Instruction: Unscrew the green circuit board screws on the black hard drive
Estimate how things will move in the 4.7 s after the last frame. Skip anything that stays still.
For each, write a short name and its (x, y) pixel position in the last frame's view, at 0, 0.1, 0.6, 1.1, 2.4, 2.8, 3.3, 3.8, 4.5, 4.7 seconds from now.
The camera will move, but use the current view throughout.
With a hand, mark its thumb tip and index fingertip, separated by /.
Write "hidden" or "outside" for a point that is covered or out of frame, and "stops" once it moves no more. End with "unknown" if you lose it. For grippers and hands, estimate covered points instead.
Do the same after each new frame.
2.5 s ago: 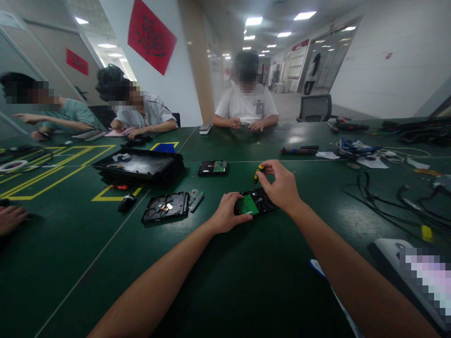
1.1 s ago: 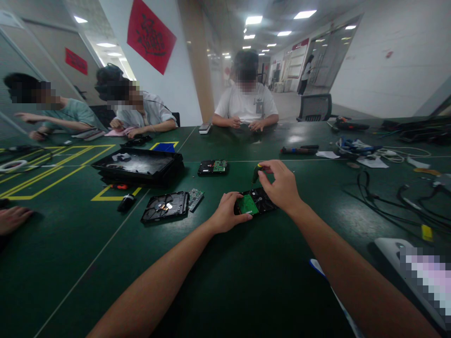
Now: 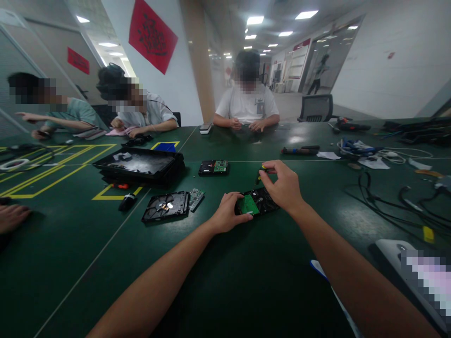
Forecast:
left hand: (252, 217)/(246, 196) (251, 217)/(246, 196) (252, 217)/(246, 197) (251, 217)/(246, 196) (245, 204)/(243, 195) (252, 215)/(248, 198) (252, 214)/(251, 204) (251, 217)/(252, 206) stops

